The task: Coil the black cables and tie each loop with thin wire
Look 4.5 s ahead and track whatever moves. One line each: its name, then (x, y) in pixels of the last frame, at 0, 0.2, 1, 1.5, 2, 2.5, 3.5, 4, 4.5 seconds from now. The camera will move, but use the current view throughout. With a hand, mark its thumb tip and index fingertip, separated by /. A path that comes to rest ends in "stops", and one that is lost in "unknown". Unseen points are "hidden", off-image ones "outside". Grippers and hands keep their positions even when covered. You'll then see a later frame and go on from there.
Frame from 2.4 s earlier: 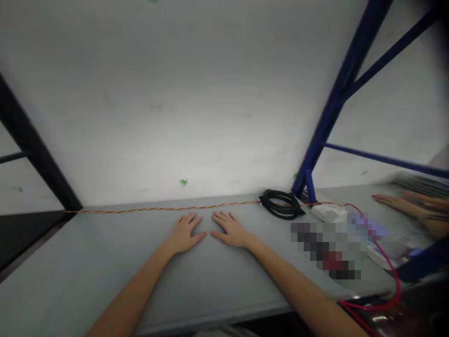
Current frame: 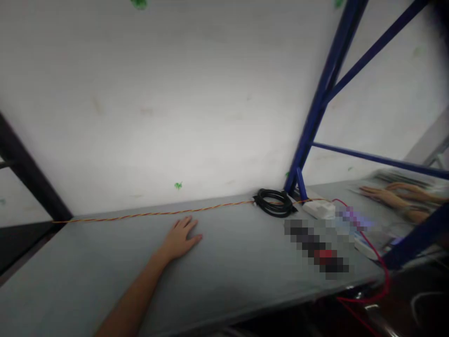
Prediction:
black cable: (274, 200) (274, 200) (270, 187) (209, 214) (210, 229) (215, 233) (223, 233) stops
left hand: (201, 236)/(197, 222) (201, 236)/(197, 221) (201, 238)/(198, 223) (186, 213)/(193, 216) (196, 224)/(195, 230) (199, 229)/(196, 240) (203, 236)/(201, 237) (205, 234)/(206, 230) (208, 237)/(209, 236)

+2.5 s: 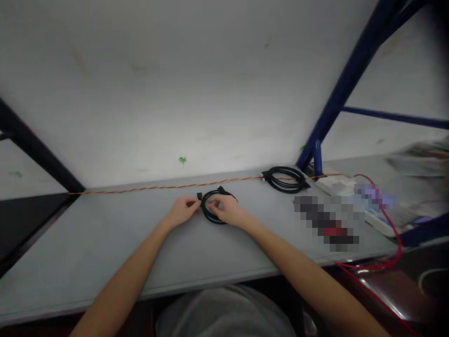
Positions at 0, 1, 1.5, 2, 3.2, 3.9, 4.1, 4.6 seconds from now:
black cable: (218, 206) (226, 206) (227, 205) (227, 204) (217, 210) (213, 212) stops
thin black wire tie: hidden hidden hidden (214, 201) (247, 185) (249, 194) stops
left hand: (203, 202)/(199, 212) (206, 208)/(205, 209) (209, 207)/(210, 203) (211, 210)/(213, 208) (209, 203)/(202, 211) (207, 204)/(211, 201) stops
right hand: (211, 206)/(208, 205) (217, 199)/(220, 204) (217, 199)/(217, 202) (213, 198)/(213, 201) (246, 184)/(246, 185) (223, 200)/(221, 200) (222, 200)/(220, 201) (221, 205)/(214, 204)

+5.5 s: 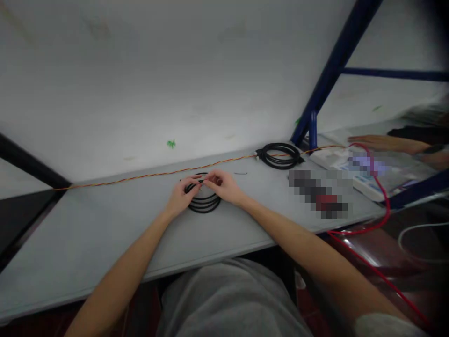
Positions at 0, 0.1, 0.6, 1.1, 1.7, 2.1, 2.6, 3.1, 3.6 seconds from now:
thin black wire tie: (203, 182) (203, 182) (203, 185) (211, 180) (219, 175) (224, 173) (240, 166) stops
left hand: (200, 185)/(201, 187) (197, 183)/(199, 184) (200, 186)/(200, 187) (202, 191)/(205, 185) (204, 195)/(207, 179) (189, 184)/(191, 174) (185, 183)/(188, 179) (185, 183)/(189, 179) (185, 183)/(184, 180)
right hand: (203, 182)/(205, 182) (203, 185)/(206, 185) (205, 186)/(208, 192) (211, 196)/(218, 198) (211, 196)/(219, 197) (220, 176)/(224, 182) (243, 169)/(245, 169) (249, 168)/(247, 162) (221, 177)/(219, 175)

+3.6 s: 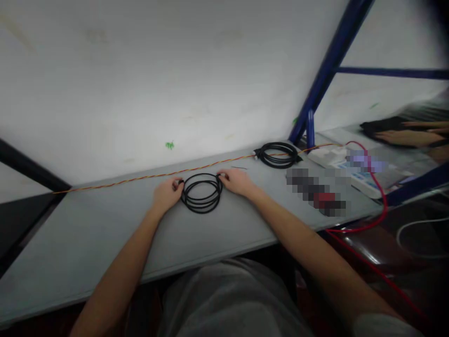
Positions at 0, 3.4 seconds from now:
black cable: (202, 193) (151, 190)
left hand: (184, 184)/(183, 181) (124, 187)/(116, 189)

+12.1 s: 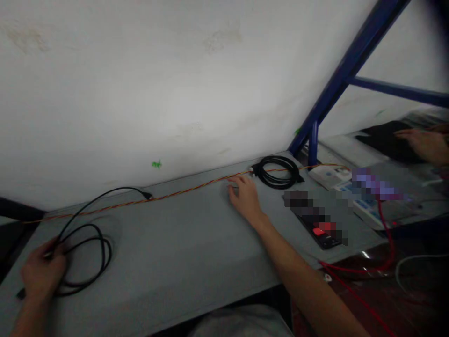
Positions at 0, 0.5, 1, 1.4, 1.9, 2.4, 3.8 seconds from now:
black cable: (81, 248) (83, 245) (86, 239) stops
black cable: (278, 170) (278, 166) (266, 156) (198, 199) (197, 209) (201, 210) (205, 213)
thin black wire tie: hidden hidden hidden hidden hidden (185, 212) (222, 180)
right hand: (232, 186)/(229, 179) (263, 175)/(266, 174) (255, 171)/(253, 170) (200, 222)/(192, 222) (191, 237)/(190, 229) (194, 218)/(185, 211) (223, 186)/(222, 185)

